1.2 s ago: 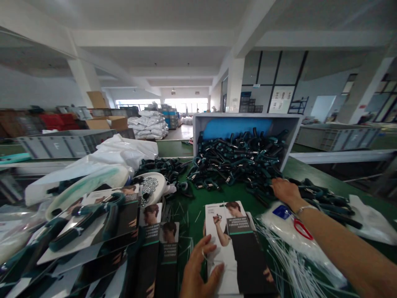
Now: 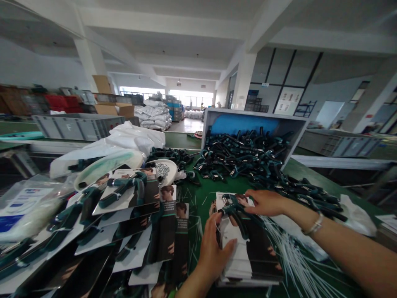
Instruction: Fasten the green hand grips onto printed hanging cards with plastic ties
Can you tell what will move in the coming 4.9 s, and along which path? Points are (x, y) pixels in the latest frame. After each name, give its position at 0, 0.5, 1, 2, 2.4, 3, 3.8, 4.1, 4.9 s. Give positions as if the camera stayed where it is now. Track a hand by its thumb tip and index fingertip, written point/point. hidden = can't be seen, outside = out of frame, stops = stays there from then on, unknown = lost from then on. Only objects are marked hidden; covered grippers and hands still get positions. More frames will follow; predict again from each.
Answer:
green hand grip: (234, 210) (237, 218) (238, 222) (238, 227) stops
left hand: (229, 240)/(220, 215) (222, 231)/(219, 216) (233, 205)/(229, 200) (238, 215)/(242, 215) (238, 215)/(244, 216) (237, 216)/(243, 219) (236, 213)/(239, 214) (240, 214)/(240, 215) (240, 214)/(235, 217)
right hand: (245, 210)/(244, 199) (256, 236)/(247, 222) (256, 241)/(245, 226) (243, 219)/(241, 224) (242, 221)/(241, 226) (241, 222)/(243, 226) (239, 220)/(240, 223) (239, 220)/(237, 213) (237, 216)/(234, 217)

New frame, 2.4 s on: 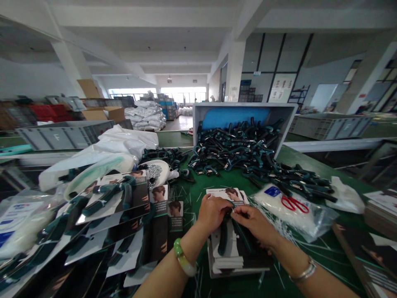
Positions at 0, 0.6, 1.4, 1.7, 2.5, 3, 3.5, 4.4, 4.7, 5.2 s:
left hand: (229, 208)/(234, 208) (227, 209)/(234, 211) (226, 206)/(229, 207) (229, 208)/(229, 208) (229, 207)/(225, 210) (227, 229)/(224, 214) (229, 222)/(225, 218) (210, 237)/(211, 237) (212, 237)/(219, 232) (215, 236)/(219, 229)
right hand: (231, 214)/(232, 218) (230, 215)/(233, 218) (229, 213)/(231, 216) (229, 213)/(227, 207) (227, 209)/(224, 211) (230, 217)/(227, 217) (234, 233)/(233, 236) (224, 236)/(221, 237) stops

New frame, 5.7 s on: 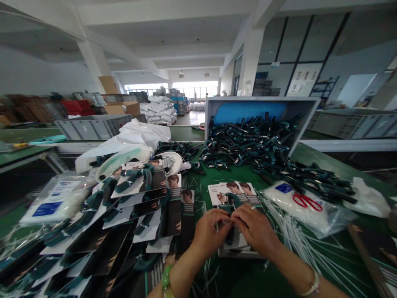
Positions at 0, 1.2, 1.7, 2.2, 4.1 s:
printed hanging card: (232, 215) (232, 215) (232, 215) (232, 215) (242, 215)
green hand grip: (231, 205) (234, 205) (236, 206) (239, 206) (242, 208)
red-handled scissors: (305, 201) (305, 201) (305, 201) (314, 207) (276, 233)
left hand: (231, 222)/(233, 222) (229, 220)/(225, 212) (229, 222)/(225, 214) (233, 227)/(225, 213) (224, 209)/(220, 208)
right hand: (235, 217)/(233, 221) (239, 227)/(239, 234) (276, 200)/(273, 202) (304, 199)/(304, 204) (273, 240)/(262, 226)

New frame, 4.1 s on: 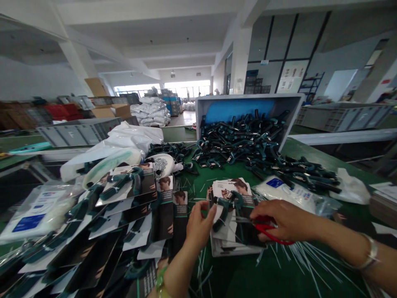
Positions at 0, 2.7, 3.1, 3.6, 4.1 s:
printed hanging card: (233, 212) (125, 191) (111, 187) stops
green hand grip: (231, 206) (112, 179) (106, 183) stops
red-handled scissors: (264, 228) (309, 188) stops
printed hanging card: hidden (235, 211) (235, 211) (225, 200) (228, 200)
white plastic tie: hidden hidden (280, 188) (248, 207) (260, 233)
left hand: (215, 208)/(212, 207) (145, 190)/(138, 181) (230, 212)/(213, 196) (218, 199)/(208, 194) (226, 202)/(217, 190)
right hand: (262, 234)/(251, 222) (265, 199)/(263, 204) (289, 172)/(287, 176) (251, 186)/(255, 190) (237, 202)/(238, 202)

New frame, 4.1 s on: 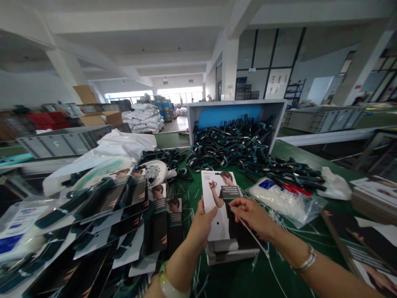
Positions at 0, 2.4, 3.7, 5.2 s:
printed hanging card: (222, 204) (221, 217) (221, 216) (227, 212)
white plastic tie: (253, 237) (199, 206) (208, 198) (221, 188)
left hand: (219, 207)/(210, 196) (213, 220)/(218, 211) (211, 217)/(216, 209) (220, 217)/(213, 200)
right hand: (230, 206)/(231, 207) (220, 199)/(217, 202) (223, 202)/(218, 196) (271, 217)/(269, 222)

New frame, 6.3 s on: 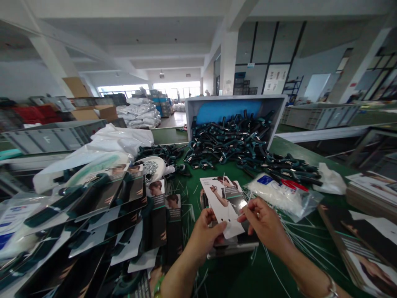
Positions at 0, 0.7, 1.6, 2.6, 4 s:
printed hanging card: (226, 205) (226, 204) (231, 204) (234, 192) (220, 199)
white plastic tie: (244, 209) (241, 206) (234, 218) (243, 208) (222, 214)
left hand: (230, 221)/(220, 214) (226, 216)/(222, 210) (232, 223)/(231, 221) (242, 202)/(239, 206) (224, 214)/(223, 216)
right hand: (243, 206)/(248, 211) (239, 212)/(239, 215) (251, 230)/(240, 216) (250, 210)/(246, 204) (239, 223)/(226, 214)

